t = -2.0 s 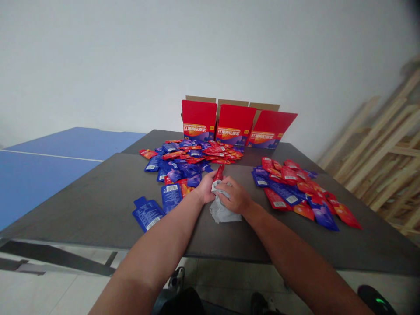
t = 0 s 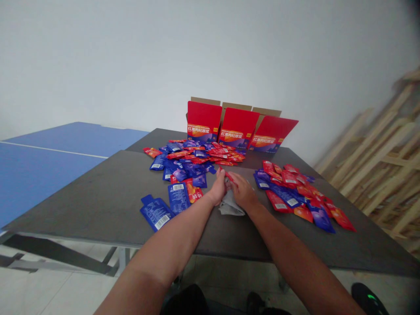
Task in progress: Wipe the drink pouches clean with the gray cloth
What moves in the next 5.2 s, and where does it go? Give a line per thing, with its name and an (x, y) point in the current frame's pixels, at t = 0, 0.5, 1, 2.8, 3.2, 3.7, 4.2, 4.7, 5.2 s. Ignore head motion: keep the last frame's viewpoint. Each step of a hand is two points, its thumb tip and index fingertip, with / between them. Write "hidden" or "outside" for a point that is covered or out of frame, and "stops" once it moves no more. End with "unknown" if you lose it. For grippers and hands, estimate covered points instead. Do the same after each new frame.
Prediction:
gray cloth: (230, 205) (230, 205) (230, 205) (230, 205) (230, 205) (238, 202) (247, 212) (249, 202) (251, 193)
red drink pouch: (228, 180) (281, 171) hidden hidden hidden hidden hidden hidden hidden
blue drink pouch: hidden hidden hidden (210, 163) (235, 173) (218, 174) (219, 175) (228, 185) (228, 183)
right hand: (233, 182)/(227, 173) (281, 182)/(273, 177) (291, 201)/(284, 193) (218, 170)/(215, 165) (239, 174)/(240, 167) (230, 184)/(234, 177) (224, 193)/(221, 188) (234, 180)/(232, 175) (247, 172)/(245, 168)

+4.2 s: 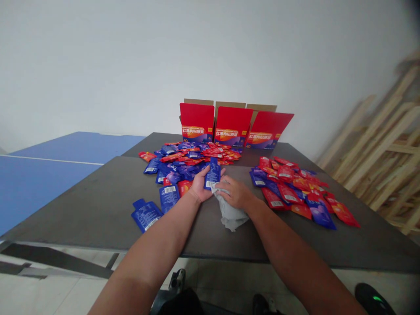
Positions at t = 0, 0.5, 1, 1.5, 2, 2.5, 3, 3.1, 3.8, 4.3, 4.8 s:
gray cloth: (231, 213) (232, 202) (235, 192) (222, 208) (228, 196) (225, 201) (222, 200) (223, 199) (229, 193) (226, 206) (230, 195)
blue drink pouch: (213, 175) (221, 185) (221, 183) (217, 176) (219, 189) (214, 178) (217, 187) (218, 187) (214, 175) (218, 173) (224, 182)
left hand: (211, 167)/(221, 165) (225, 178)/(229, 171) (223, 184)/(230, 172) (215, 168)/(226, 177) (227, 177)/(233, 184) (212, 167)/(222, 173) (225, 175)/(231, 182) (225, 175)/(231, 183) (217, 171)/(217, 165) (218, 170)/(220, 167) (228, 178)/(231, 173)
right hand: (218, 193)/(215, 189) (228, 180)/(226, 175) (241, 170)/(240, 167) (215, 191)/(211, 187) (232, 174)/(231, 171) (225, 182)/(223, 177) (223, 180)/(221, 175) (227, 177)/(225, 173) (237, 169)/(237, 169) (220, 190)/(217, 186) (232, 176)/(231, 172)

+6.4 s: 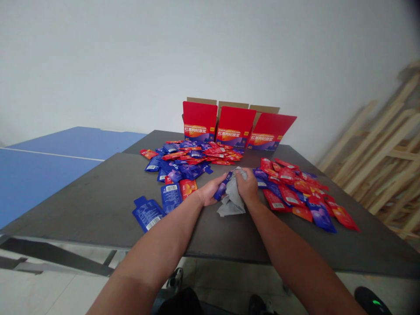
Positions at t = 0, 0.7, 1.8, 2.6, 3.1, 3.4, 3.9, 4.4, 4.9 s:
gray cloth: (232, 196) (221, 203) (219, 203) (219, 203) (219, 203) (219, 203) (219, 203) (219, 203) (225, 202)
blue drink pouch: (222, 186) (220, 179) (222, 174) (284, 190) hidden hidden hidden hidden hidden
blue drink pouch: (171, 196) (171, 196) (171, 196) (171, 196) (171, 196) (171, 196) (170, 198) (215, 170) (216, 177)
left hand: (227, 174)/(231, 183) (224, 172)/(232, 182) (223, 171)/(219, 166) (231, 177)/(229, 172) (238, 187)/(239, 181) unknown
right hand: (237, 170)/(238, 171) (219, 185)/(218, 181) (231, 176)/(227, 178) (279, 182)/(281, 185) (262, 179)/(258, 179) (198, 186)/(201, 183) (161, 203)/(173, 178) (222, 159)/(229, 157) (221, 193)/(224, 184)

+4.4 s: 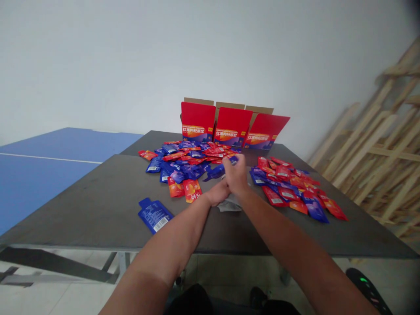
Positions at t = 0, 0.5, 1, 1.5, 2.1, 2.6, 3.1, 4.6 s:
gray cloth: (230, 204) (229, 199) (230, 195) (227, 206) (233, 195) (231, 199) (230, 200) (234, 193)
blue drink pouch: (219, 169) (219, 176) (215, 174) (222, 173) (226, 189) (220, 179) (225, 185) (226, 182)
right hand: (224, 158)/(231, 157) (224, 191)/(226, 183) (231, 183)/(229, 176) (220, 193)/(216, 190) (236, 174)/(234, 170) (230, 185)/(226, 181) (228, 185)/(223, 180) (236, 178)/(233, 174)

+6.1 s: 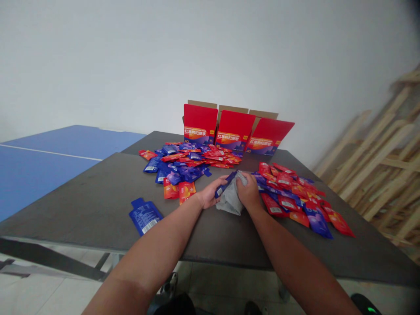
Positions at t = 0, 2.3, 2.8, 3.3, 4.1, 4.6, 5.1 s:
gray cloth: (230, 197) (245, 189) (245, 189) (245, 189) (228, 200) (223, 213) (230, 199)
red drink pouch: (187, 192) (187, 192) (183, 194) (218, 171) (216, 179) (216, 182) (221, 191)

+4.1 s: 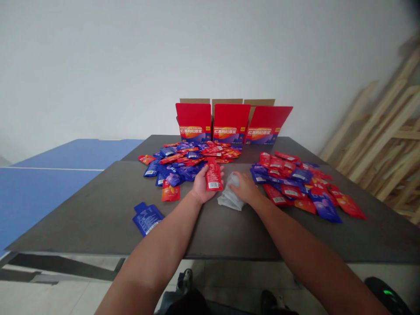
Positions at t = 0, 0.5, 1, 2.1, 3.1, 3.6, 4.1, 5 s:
gray cloth: (231, 195) (226, 208) (233, 193) (228, 200) (225, 201) (232, 191) (230, 194) (233, 196)
red drink pouch: (214, 176) (213, 179) (219, 188) (219, 191) (218, 192) (215, 181) (215, 178) (225, 181)
left hand: (209, 166)/(219, 165) (213, 167)/(224, 166) (220, 191)/(231, 179) (223, 173)/(237, 182) (228, 174)/(233, 181) (217, 173)/(223, 173) (212, 171)/(218, 168) (229, 176)/(232, 172)
right hand: (231, 184)/(233, 173) (220, 197)/(213, 192) (234, 181)/(228, 172) (231, 183)/(224, 177) (229, 186)/(222, 180) (240, 174)/(239, 170) (236, 178)/(234, 173) (236, 179)/(232, 173)

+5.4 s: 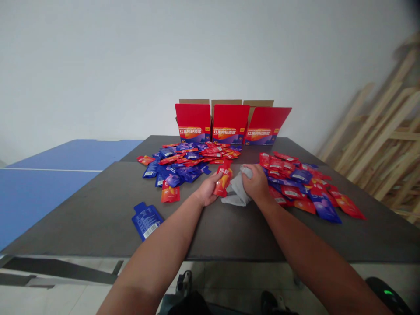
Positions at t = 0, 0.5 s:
gray cloth: (238, 190) (229, 205)
right hand: (242, 174)/(240, 168) (227, 194)/(217, 194)

